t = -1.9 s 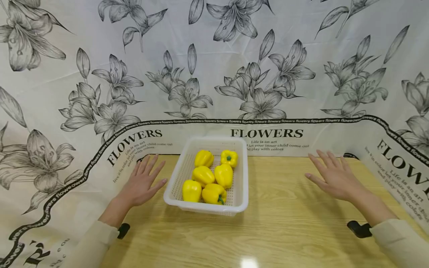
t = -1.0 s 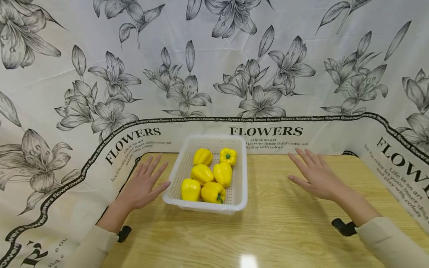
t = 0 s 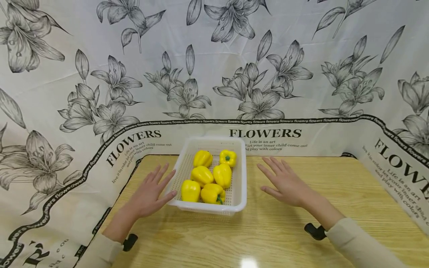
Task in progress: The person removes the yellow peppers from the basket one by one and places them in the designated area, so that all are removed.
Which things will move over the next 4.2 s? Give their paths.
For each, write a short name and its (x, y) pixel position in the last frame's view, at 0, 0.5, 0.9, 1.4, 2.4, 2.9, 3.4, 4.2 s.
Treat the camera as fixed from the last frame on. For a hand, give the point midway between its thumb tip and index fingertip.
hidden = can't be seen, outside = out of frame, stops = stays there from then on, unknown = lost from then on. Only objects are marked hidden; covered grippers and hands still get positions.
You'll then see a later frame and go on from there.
right hand: (265, 175) (254, 176) (244, 178) (235, 179) (224, 173) (224, 176) (224, 176) (224, 168)

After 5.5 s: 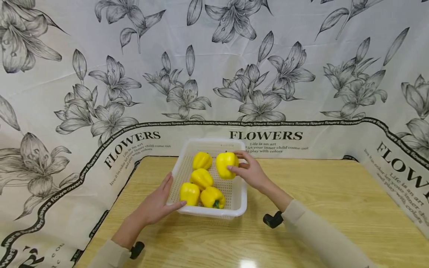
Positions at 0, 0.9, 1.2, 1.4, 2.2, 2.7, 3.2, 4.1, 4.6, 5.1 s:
yellow bell pepper: (227, 165) (256, 159) (261, 160) (261, 162) stops
right hand: (236, 159) (265, 154) (270, 155) (270, 155) (269, 157) (274, 158) (276, 157) (252, 164) (230, 170) (214, 176)

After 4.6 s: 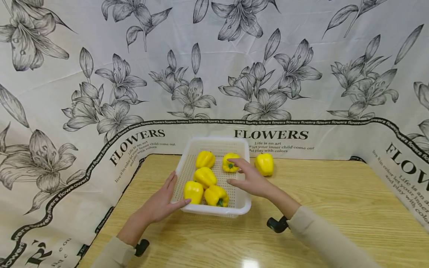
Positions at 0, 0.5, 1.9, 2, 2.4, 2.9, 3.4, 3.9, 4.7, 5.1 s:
yellow bell pepper: (205, 176) (205, 176) (204, 176) (204, 176) (205, 175) (205, 170) (208, 165) (220, 164) (252, 161) (267, 161)
right hand: (234, 169) (218, 175) (215, 176) (214, 177) (217, 175) (217, 169) (220, 164) (233, 162) (264, 160) (279, 158)

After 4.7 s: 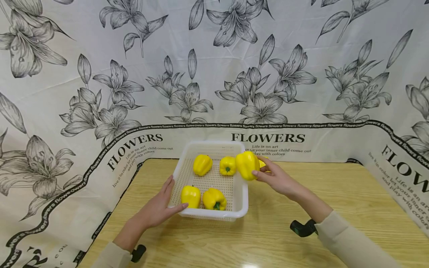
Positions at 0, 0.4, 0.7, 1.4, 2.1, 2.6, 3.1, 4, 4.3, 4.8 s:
yellow bell pepper: (247, 165) (262, 165) (275, 163) (286, 165) stops
right hand: (260, 163) (276, 162) (288, 161) (298, 163) (293, 165) (293, 165) (292, 163) (248, 171) (234, 179) (223, 194)

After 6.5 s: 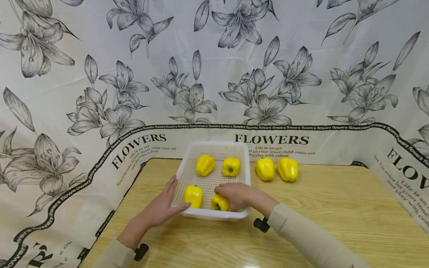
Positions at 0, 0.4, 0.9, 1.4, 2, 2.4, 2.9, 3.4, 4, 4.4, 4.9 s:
yellow bell pepper: (221, 202) (220, 200) (221, 191) (228, 179) (249, 173) (265, 172) (287, 169) (303, 167) (314, 168) stops
right hand: (226, 203) (223, 201) (222, 186) (233, 171) (253, 164) (269, 164) (291, 161) (309, 159) (321, 159) (322, 161) (326, 162)

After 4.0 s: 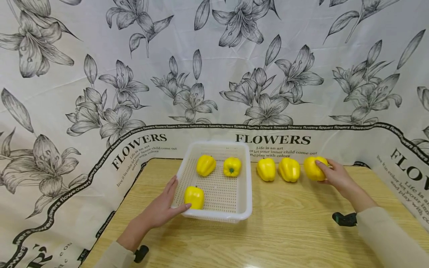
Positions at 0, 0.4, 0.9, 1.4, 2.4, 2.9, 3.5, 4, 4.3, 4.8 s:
right hand: (323, 160) (324, 161) (328, 162) (329, 164) (302, 160) (279, 167) (251, 177) (225, 185) (213, 188) (206, 188)

